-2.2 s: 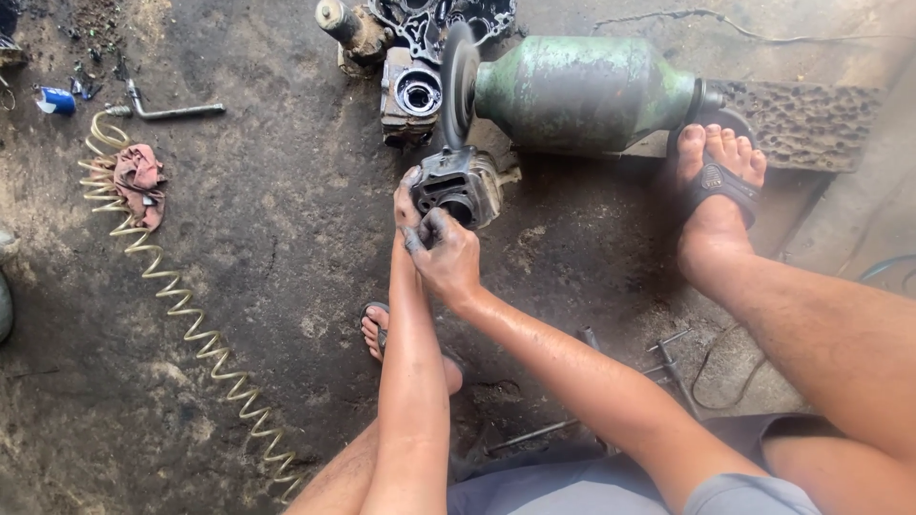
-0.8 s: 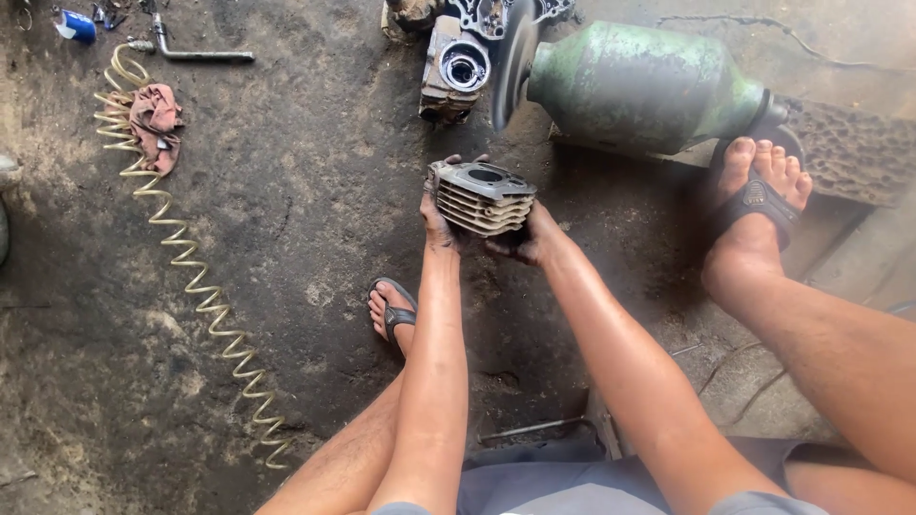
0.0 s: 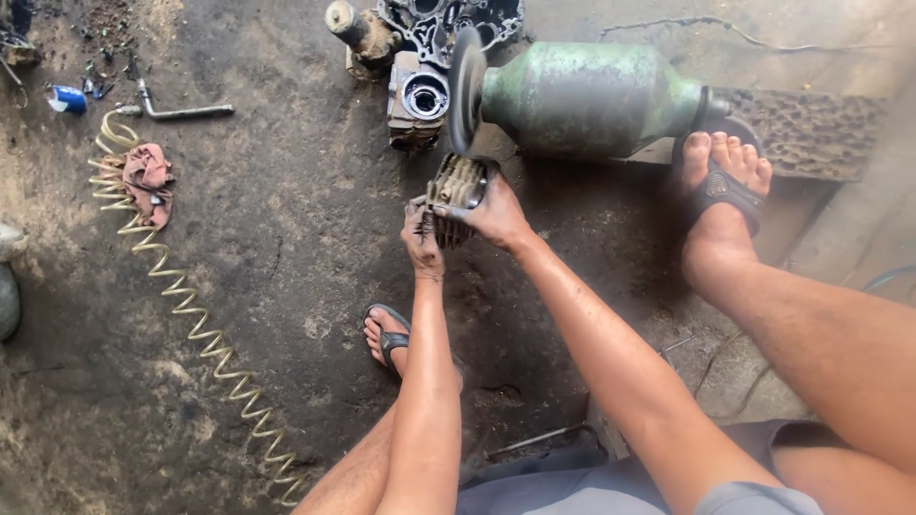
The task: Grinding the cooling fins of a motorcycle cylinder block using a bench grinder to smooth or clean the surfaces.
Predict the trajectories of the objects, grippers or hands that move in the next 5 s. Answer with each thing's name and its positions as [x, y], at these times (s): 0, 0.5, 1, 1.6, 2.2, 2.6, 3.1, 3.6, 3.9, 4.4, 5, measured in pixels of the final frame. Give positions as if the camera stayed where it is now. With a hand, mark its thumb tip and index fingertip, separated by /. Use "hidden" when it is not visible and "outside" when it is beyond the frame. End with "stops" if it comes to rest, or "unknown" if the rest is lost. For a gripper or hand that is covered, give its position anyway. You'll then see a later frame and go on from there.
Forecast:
finned motorcycle cylinder block: [457, 199] [453, 190] [452, 193] [474, 192] [467, 190] [453, 186] [461, 194] [469, 188] [450, 185] stops
left hand: [428, 209]/[445, 216] [413, 193]/[433, 210] [414, 190]/[439, 212] [459, 199]/[463, 180] [421, 173]/[439, 169] [415, 185]/[441, 204] [426, 173]/[451, 201] [443, 181]/[459, 172] [421, 182]/[432, 184] [425, 185]/[435, 180] [425, 187]/[450, 185]
right hand: [429, 215]/[471, 166] [433, 221]/[476, 173] [428, 201]/[458, 193] [474, 163]/[485, 191] [483, 160]/[492, 175] [475, 156]/[476, 184] [490, 172]/[478, 210] [502, 176]/[492, 212] [485, 190]/[498, 202] [488, 196]/[492, 210] [488, 186]/[493, 204]

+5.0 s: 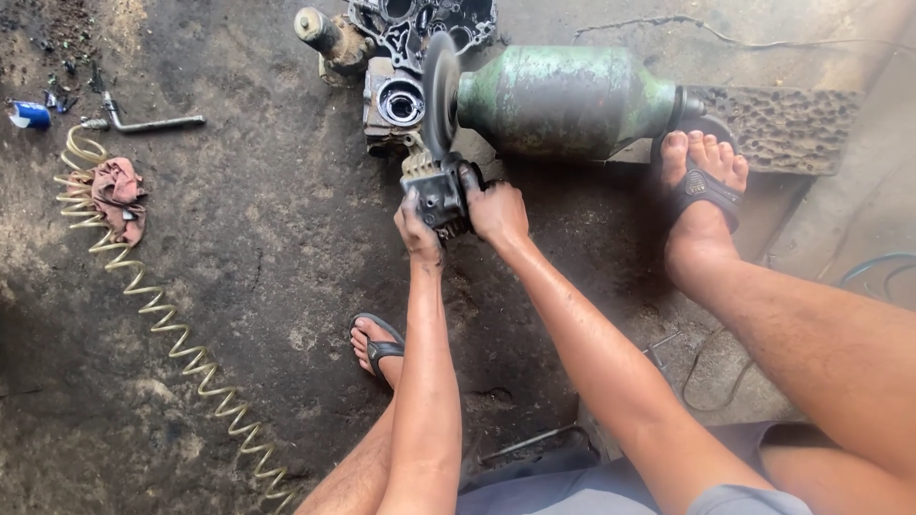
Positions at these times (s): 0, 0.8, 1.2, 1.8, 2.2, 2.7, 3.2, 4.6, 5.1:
finned motorcycle cylinder block: [435, 192] [338, 225] [306, 237] stops
motorcycle cylinder head: [395, 104] [395, 104] [395, 104] [379, 164] [432, 230] [426, 240] [448, 225] [449, 200] [446, 192]
left hand: [412, 191]/[437, 189] [332, 221]/[329, 236] [367, 132]/[341, 134] [368, 182]/[360, 174] [416, 237]/[403, 236] [377, 233]/[405, 214] [408, 212]/[422, 211] [409, 175]/[421, 191] [409, 182]/[408, 178]
right hand: [475, 189]/[481, 206] [437, 230]/[453, 246] [451, 227]/[459, 246] [464, 223]/[470, 236] [425, 240]/[458, 209] [450, 213]/[452, 210] [439, 238]/[464, 200] [442, 206]/[461, 205] [468, 164]/[449, 188]

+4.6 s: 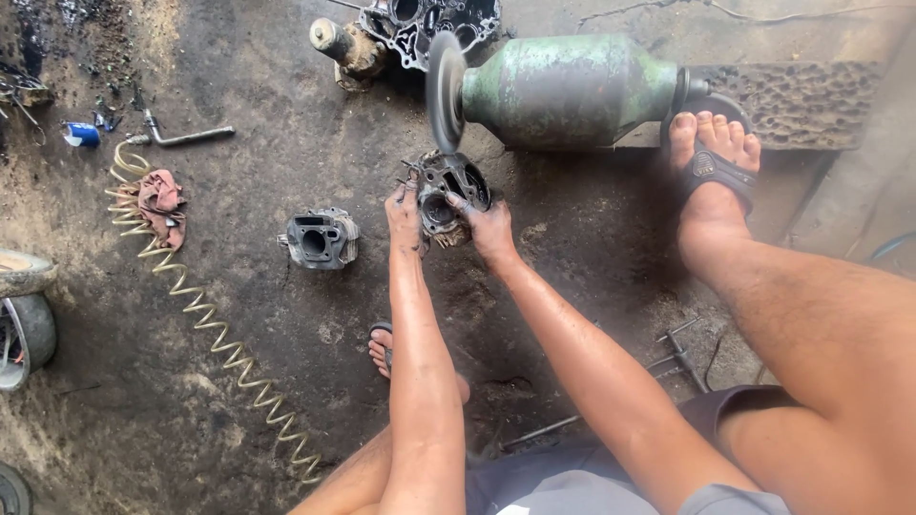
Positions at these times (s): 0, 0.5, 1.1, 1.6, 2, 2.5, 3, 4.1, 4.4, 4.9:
motorcycle cylinder head: [449, 197] [447, 190] [444, 183] [446, 177] [448, 175] [427, 164] [429, 184] [421, 152] [434, 169] [447, 191]
left hand: [412, 175]/[425, 190] [413, 183]/[413, 179] [416, 174]/[417, 172] [442, 162]/[417, 154] [452, 163]/[419, 154] [438, 170]/[390, 149] [380, 176]/[358, 161] [411, 135]/[376, 114] [422, 154]/[399, 136] [408, 178]/[413, 170]
right hand: [442, 203]/[462, 202] [464, 161]/[451, 186] [463, 162]/[451, 183] [463, 163]/[447, 177] [466, 172]/[447, 183] [457, 167]/[443, 173] [444, 196]/[445, 198] [430, 183]/[435, 172] [441, 198]/[447, 188] [424, 210]/[483, 200]

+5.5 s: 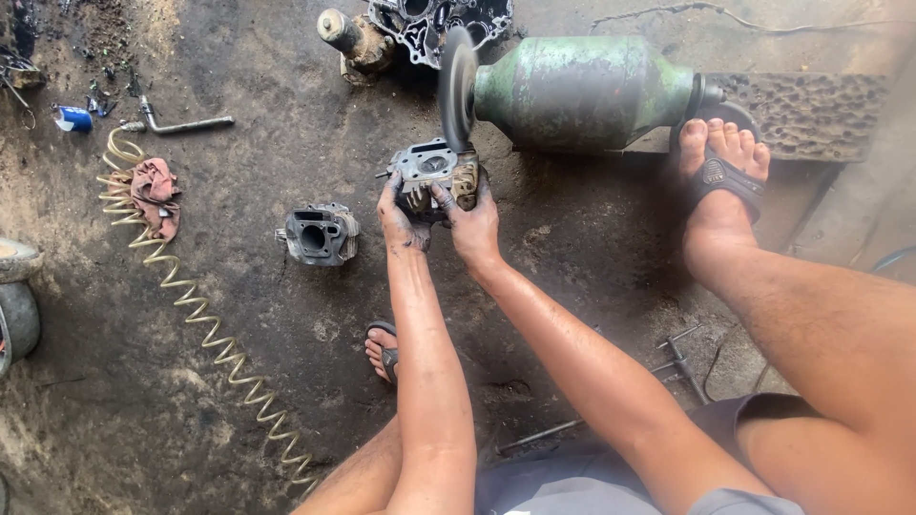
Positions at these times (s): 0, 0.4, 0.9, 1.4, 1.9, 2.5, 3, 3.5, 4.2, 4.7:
motorcycle cylinder head: [435, 180] [455, 187] [447, 186] [433, 159] [455, 176] [460, 203] [440, 183] [441, 179] [462, 187] [448, 174]
left hand: [394, 161]/[407, 166] [414, 177]/[424, 173] [410, 173]/[409, 165] [429, 150]/[386, 132] [446, 165]/[418, 141] [376, 177]/[429, 168] [452, 189]/[395, 161] [452, 185]/[394, 149] [432, 173]/[437, 173] [436, 169]/[405, 168]
right hand: [428, 190]/[474, 170] [441, 202]/[495, 188] [446, 199]/[487, 179] [469, 172]/[457, 166] [478, 189]/[474, 188] [494, 201]/[485, 171] [458, 194]/[474, 183] [456, 186]/[478, 175] [461, 200]/[497, 191] [442, 186]/[483, 162]

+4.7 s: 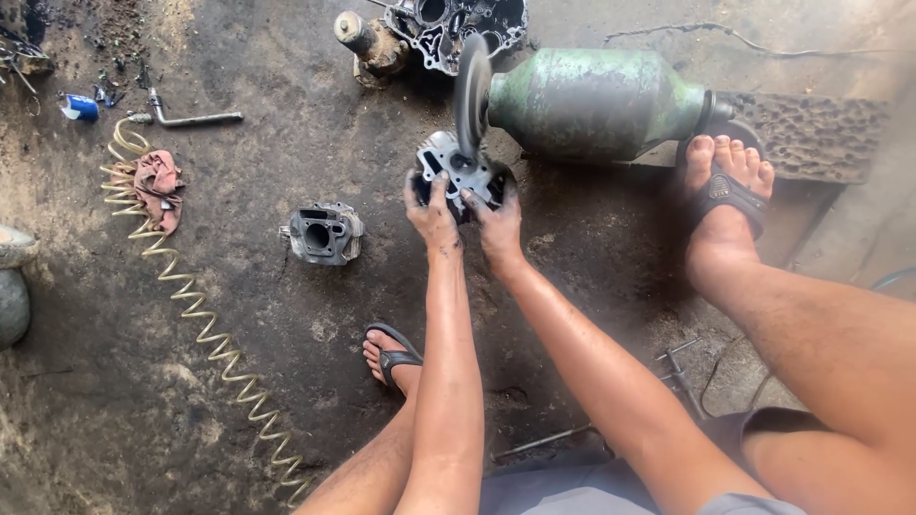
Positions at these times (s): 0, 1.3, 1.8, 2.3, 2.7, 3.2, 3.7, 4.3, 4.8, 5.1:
motorcycle cylinder head: [459, 175] [450, 157] [462, 180] [438, 144] [461, 163] [472, 171] [468, 175] [469, 180] [462, 165] [481, 168]
left hand: [448, 169]/[416, 166] [481, 167]/[410, 144] [411, 180]/[404, 167] [426, 136]/[380, 132] [436, 148]/[413, 155] [439, 156]/[440, 158] [427, 158]/[441, 163] [432, 155]/[445, 160] [423, 143]/[431, 156] [439, 139]/[449, 157]
right hand: [454, 186]/[495, 164] [478, 184]/[486, 179] [479, 198]/[507, 168] [466, 174]/[474, 156] [475, 179]/[498, 159] [470, 183]/[513, 168] [465, 193]/[509, 171] [468, 193]/[515, 174] [464, 170]/[499, 154] [481, 179]/[521, 170]

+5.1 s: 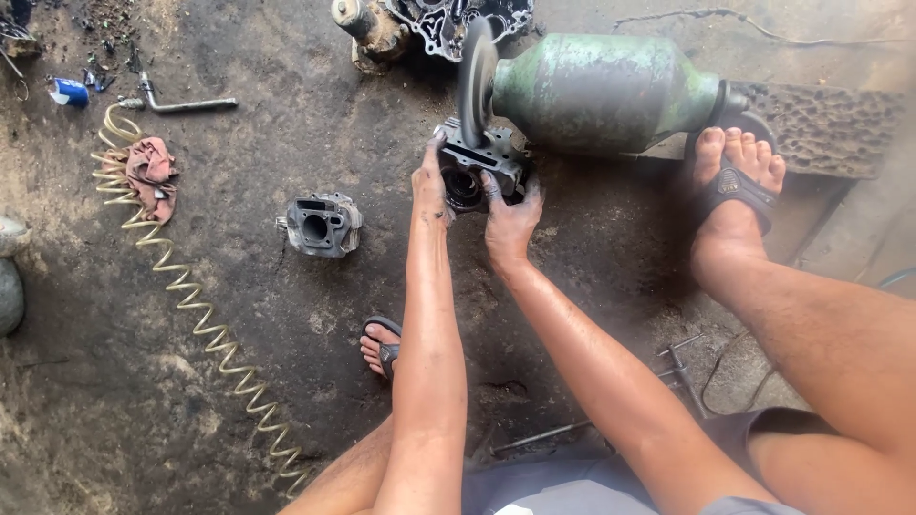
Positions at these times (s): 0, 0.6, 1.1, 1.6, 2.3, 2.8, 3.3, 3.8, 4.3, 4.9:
motorcycle cylinder head: [481, 166] [470, 176] [471, 188] [466, 207] [461, 192] [463, 188] [451, 181] [454, 185] [463, 189] [470, 214]
left hand: [438, 136]/[449, 154] [424, 132]/[435, 148] [422, 159]/[453, 157] [434, 161]/[444, 185] [443, 197]/[423, 176] [446, 165]/[419, 166] [426, 164]/[421, 161] [427, 178]/[421, 173] [438, 166]/[436, 180] [436, 180]/[446, 177]
right hand: [481, 177]/[521, 168] [460, 175]/[518, 168] [480, 212]/[507, 196] [468, 222]/[479, 187] [481, 198]/[480, 200] [490, 188]/[482, 177] [486, 173]/[476, 176] [486, 182]/[478, 185] [496, 186]/[482, 201] [492, 185]/[481, 204]

